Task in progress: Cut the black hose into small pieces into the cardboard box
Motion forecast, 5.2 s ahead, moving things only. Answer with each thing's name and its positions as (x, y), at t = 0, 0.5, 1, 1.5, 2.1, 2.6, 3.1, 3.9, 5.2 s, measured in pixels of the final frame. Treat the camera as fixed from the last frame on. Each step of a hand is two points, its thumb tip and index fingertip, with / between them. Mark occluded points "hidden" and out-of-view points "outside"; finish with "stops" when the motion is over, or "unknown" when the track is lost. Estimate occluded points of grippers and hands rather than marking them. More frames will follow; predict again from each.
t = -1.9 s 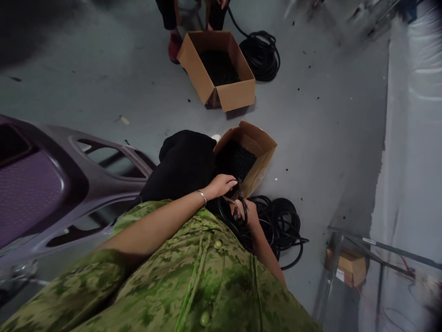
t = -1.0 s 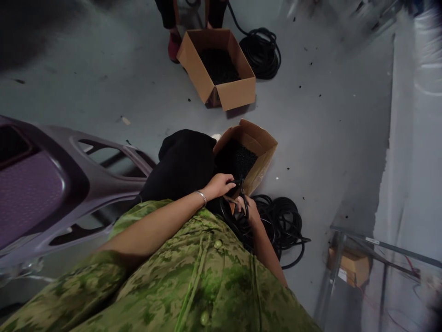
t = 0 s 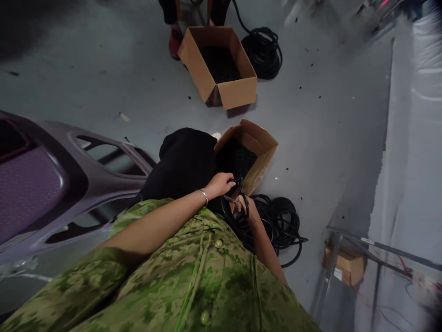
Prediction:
right hand: (238, 196)/(238, 205) (238, 196)/(239, 207) (240, 198)/(239, 207) (237, 201)/(238, 209) (238, 201)/(239, 210) (237, 202)/(234, 208) (237, 202)/(236, 211) (237, 204)/(236, 210) (238, 204)/(238, 214)

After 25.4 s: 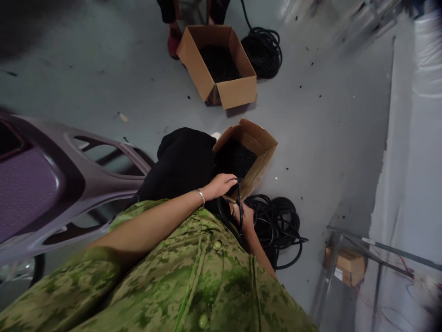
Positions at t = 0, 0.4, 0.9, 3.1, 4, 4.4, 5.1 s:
black hose: (235, 179) (235, 179) (234, 179) (231, 173) (222, 165) (229, 161) (237, 177)
black scissors: (240, 200) (239, 200) (240, 198) (241, 200) (237, 213) (248, 194) (245, 197)
left hand: (237, 181)/(239, 184) (236, 181)/(237, 183) (236, 180)/(235, 183) (233, 175)/(234, 176) (221, 140)/(231, 141) (232, 164)/(234, 159) (235, 179)/(240, 178)
right hand: (234, 204)/(230, 206) (233, 203)/(230, 204) (235, 202)/(234, 209) (236, 200)/(235, 210) (224, 219)/(225, 215) (237, 198)/(234, 198) (239, 203)/(237, 202)

